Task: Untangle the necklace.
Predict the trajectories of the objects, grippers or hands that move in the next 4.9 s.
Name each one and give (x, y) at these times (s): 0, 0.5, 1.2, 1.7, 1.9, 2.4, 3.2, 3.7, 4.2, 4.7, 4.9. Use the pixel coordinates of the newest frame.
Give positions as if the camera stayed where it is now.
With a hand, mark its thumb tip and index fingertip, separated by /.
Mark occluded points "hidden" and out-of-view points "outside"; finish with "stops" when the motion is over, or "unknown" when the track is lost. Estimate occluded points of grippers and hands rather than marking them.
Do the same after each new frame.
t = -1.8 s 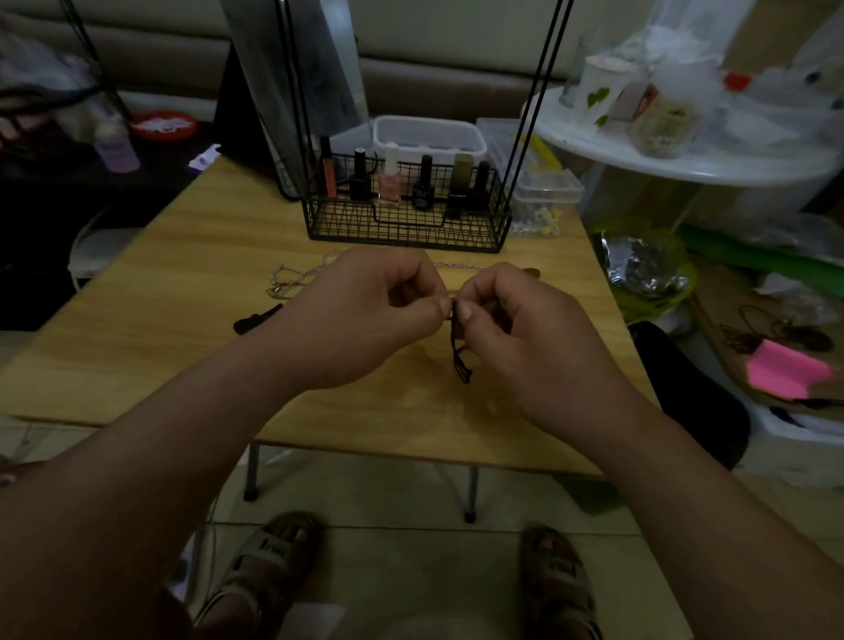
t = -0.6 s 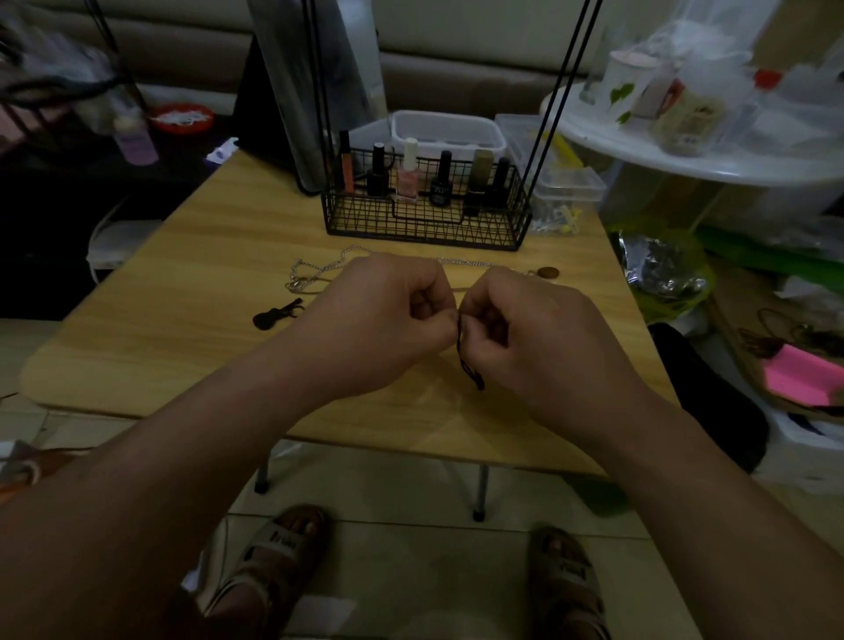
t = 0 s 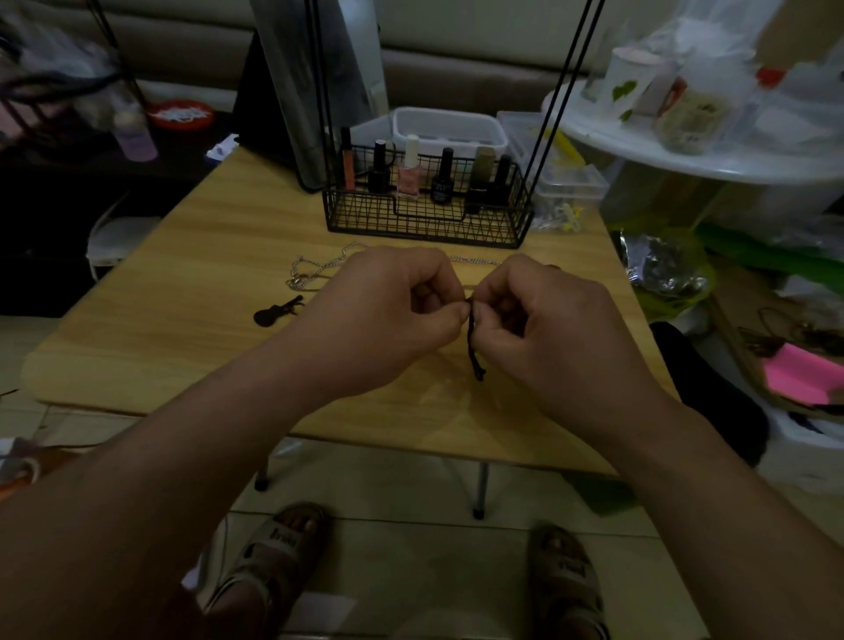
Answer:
black cord necklace with metal pendant: (472, 340) (470, 333) (481, 319) (473, 334) (471, 335) (469, 332) (465, 358) (463, 327) (480, 314) (484, 322) (485, 305)
left hand: (464, 313)/(459, 316) (465, 300)/(460, 309) (469, 288)/(466, 299) (468, 310)/(460, 310) (469, 310)/(464, 311) (462, 300)/(465, 310) (465, 325)/(455, 333) (447, 299)/(445, 305) (444, 292)/(441, 301) (449, 307)/(450, 315) (449, 299)/(451, 305)
right hand: (473, 313)/(478, 306) (478, 301)/(480, 299) (495, 281)/(485, 288) (480, 305)/(485, 303) (479, 304)/(483, 300) (483, 298)/(484, 299) (468, 322)/(472, 319) (489, 290)/(476, 287) (505, 270)/(492, 283) (483, 284)/(480, 300) (499, 279)/(487, 289)

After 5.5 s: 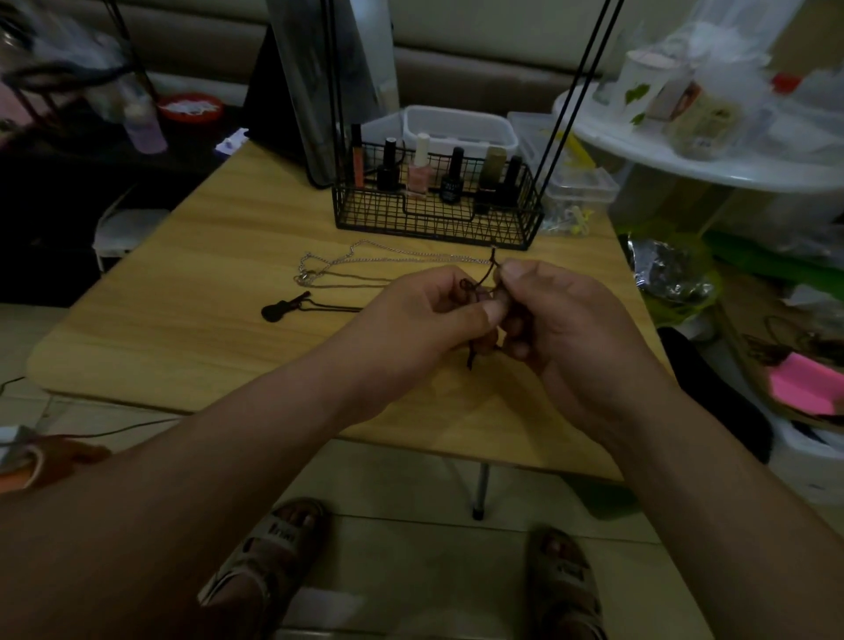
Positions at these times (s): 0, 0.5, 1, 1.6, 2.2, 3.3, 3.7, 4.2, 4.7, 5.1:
black cord necklace with metal pendant: (485, 297) (487, 322) (498, 342) (506, 293) (503, 290) (521, 322) (511, 306) (520, 316) (514, 352) (506, 358)
left hand: (494, 310)/(490, 319) (463, 268)/(497, 262) (462, 274)/(494, 255) (480, 278)/(469, 272) (485, 290)/(488, 287) (487, 291)/(486, 291) (486, 298)/(495, 300) (490, 289)/(493, 299) (493, 303)/(493, 312) (489, 309)/(487, 312)
right hand: (507, 268)/(492, 291) (514, 297)/(464, 300) (486, 310)/(475, 315) (519, 282)/(495, 292) (514, 279)/(502, 285) (508, 289)/(492, 306) (514, 278)/(500, 302) (519, 288)/(496, 305) (514, 311)/(508, 315) (512, 316)/(503, 326)

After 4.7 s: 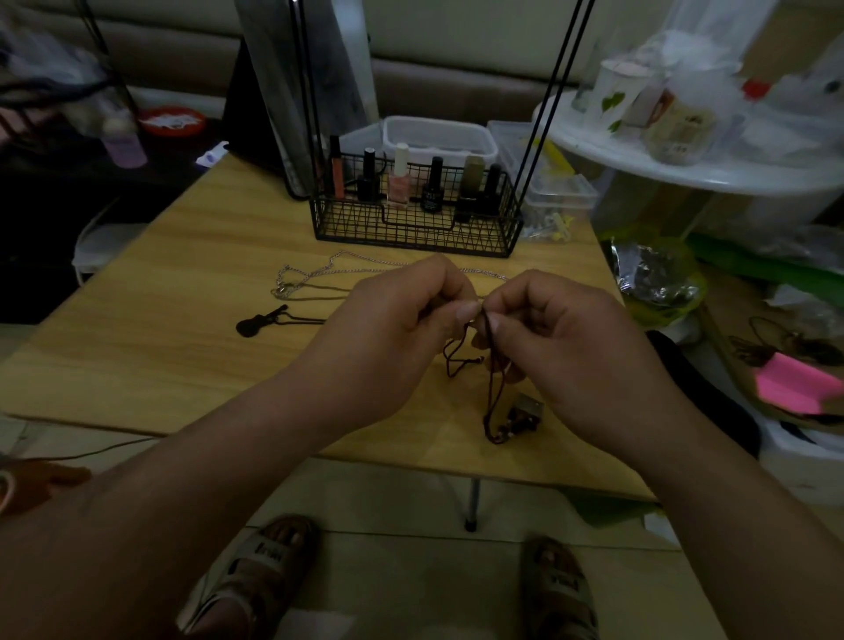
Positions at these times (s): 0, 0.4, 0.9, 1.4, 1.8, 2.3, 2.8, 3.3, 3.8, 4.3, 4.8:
black cord necklace with metal pendant: (489, 363) (482, 370) (472, 371) (466, 371) (461, 379) (463, 371) (440, 384) (440, 378) (437, 366) (433, 391) (441, 371)
left hand: (468, 313)/(467, 323) (464, 320)/(462, 322) (459, 321)/(456, 322) (460, 321)/(459, 332) (452, 326)/(454, 341) (463, 315)/(458, 328) (458, 337)/(447, 341) (442, 319)/(441, 328) (445, 310)/(440, 323) (445, 326)/(443, 334) (444, 324)/(442, 331)
right hand: (489, 321)/(482, 326) (487, 327)/(478, 337) (480, 324)/(475, 331) (470, 325)/(471, 325) (464, 336)/(466, 332) (476, 319)/(473, 324) (459, 339)/(460, 338) (450, 325)/(455, 324) (462, 323)/(458, 310) (455, 331)/(453, 332) (458, 328)/(457, 332)

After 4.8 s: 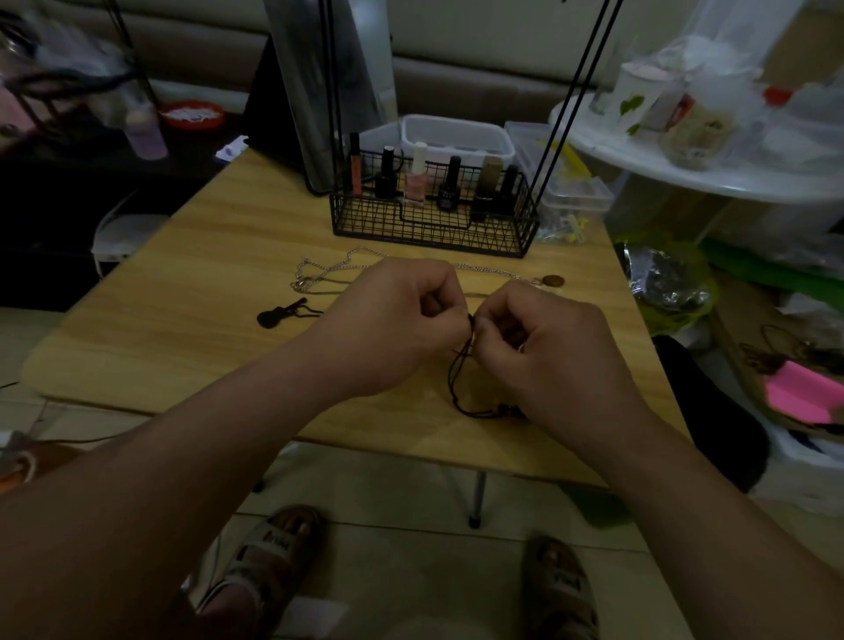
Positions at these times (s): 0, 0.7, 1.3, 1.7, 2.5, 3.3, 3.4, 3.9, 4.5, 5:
black cord necklace with metal pendant: (458, 367) (467, 350) (472, 340) (473, 322) (473, 304) (451, 304) (452, 311) (455, 312) (496, 313) (495, 327)
left hand: (462, 321)/(460, 328) (473, 300)/(464, 309) (460, 308)/(460, 319) (454, 295)/(453, 306) (459, 280)/(477, 290) (447, 295)/(476, 265) (458, 286)/(479, 244) (452, 264)/(470, 234) (480, 304)/(476, 306) (485, 325)/(490, 320)
right hand: (476, 325)/(474, 329) (478, 308)/(482, 316) (496, 306)/(508, 317) (515, 288)/(522, 295) (600, 237)/(577, 251) (551, 287)/(543, 283) (528, 296)/(533, 274) (463, 331)/(450, 339) (501, 304)/(474, 319) (496, 315)/(477, 334)

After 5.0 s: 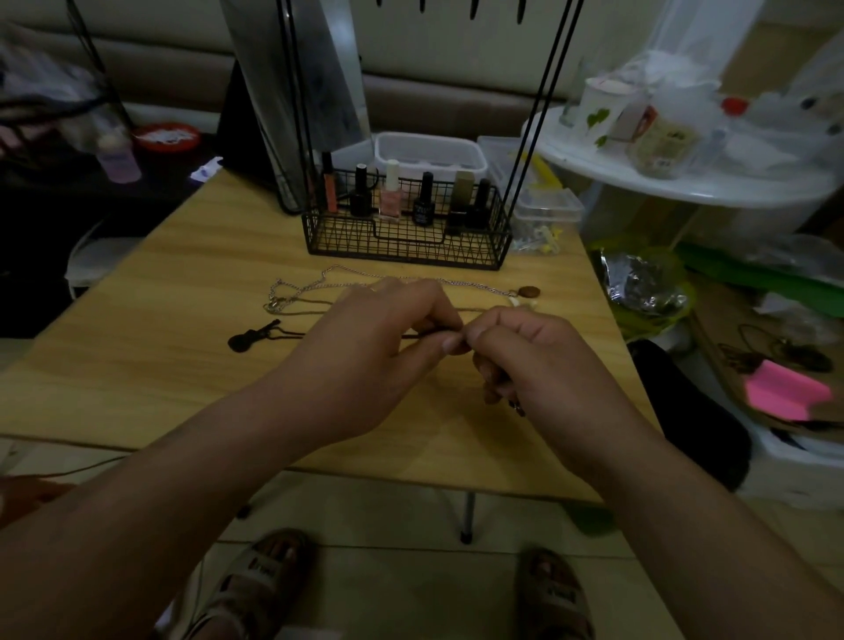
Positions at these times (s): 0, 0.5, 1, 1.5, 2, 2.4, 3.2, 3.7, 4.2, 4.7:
black cord necklace with metal pendant: (466, 343) (449, 333) (452, 319) (451, 316) (452, 323) (451, 337) (460, 326) (456, 322) (457, 313) (458, 302)
left hand: (454, 342)/(460, 336) (441, 326)/(443, 340) (441, 313)/(441, 319) (444, 327)/(440, 324) (440, 328)/(443, 328) (435, 339)/(441, 344) (443, 330)/(444, 336) (444, 332)/(444, 334) (450, 322)/(441, 324) (444, 310)/(448, 317)
right hand: (466, 331)/(448, 351) (452, 332)/(453, 337) (461, 318)/(451, 326) (462, 315)/(452, 322) (458, 324)/(452, 335) (459, 339)/(452, 352) (472, 323)/(461, 342) (466, 326)/(463, 328) (470, 316)/(467, 321) (469, 312)/(462, 307)

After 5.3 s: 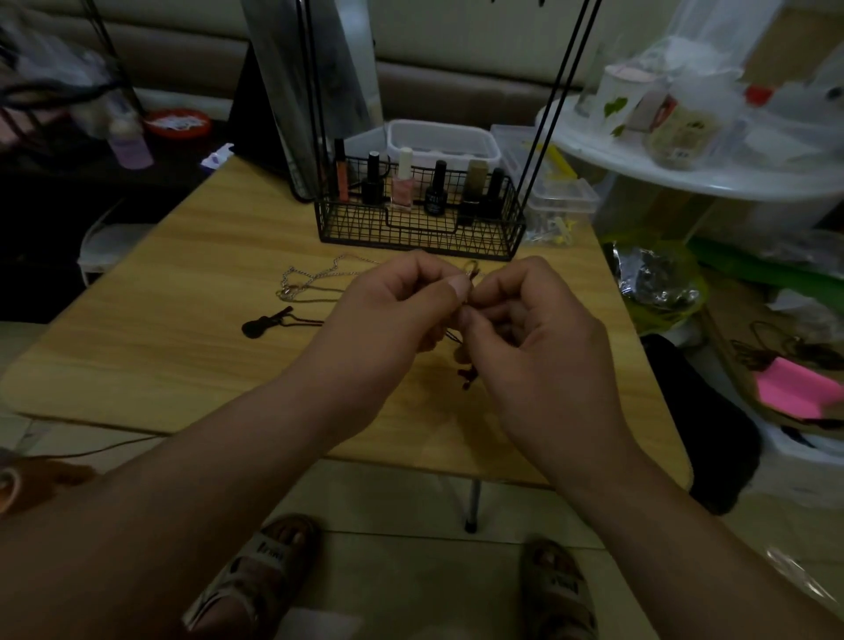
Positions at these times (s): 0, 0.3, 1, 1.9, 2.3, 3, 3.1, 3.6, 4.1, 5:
black cord necklace with metal pendant: (467, 301) (466, 308) (476, 318) (472, 332) (470, 339) (475, 347) (474, 347) (475, 349) (471, 354) (459, 360)
left hand: (459, 289)/(467, 302) (446, 275)/(463, 293) (464, 298)/(474, 308) (464, 319)/(464, 322) (467, 324)/(462, 317) (459, 329)/(458, 330) (459, 327)/(457, 330) (458, 332)/(459, 328) (463, 345)/(462, 343) (461, 333)/(453, 339)
right hand: (461, 311)/(474, 302) (486, 291)/(493, 289) (493, 293)/(495, 295) (486, 310)/(475, 330) (483, 309)/(480, 330) (478, 327)/(479, 341) (481, 325)/(478, 339) (479, 327)/(476, 339) (469, 342)/(474, 347) (478, 333)/(467, 344)

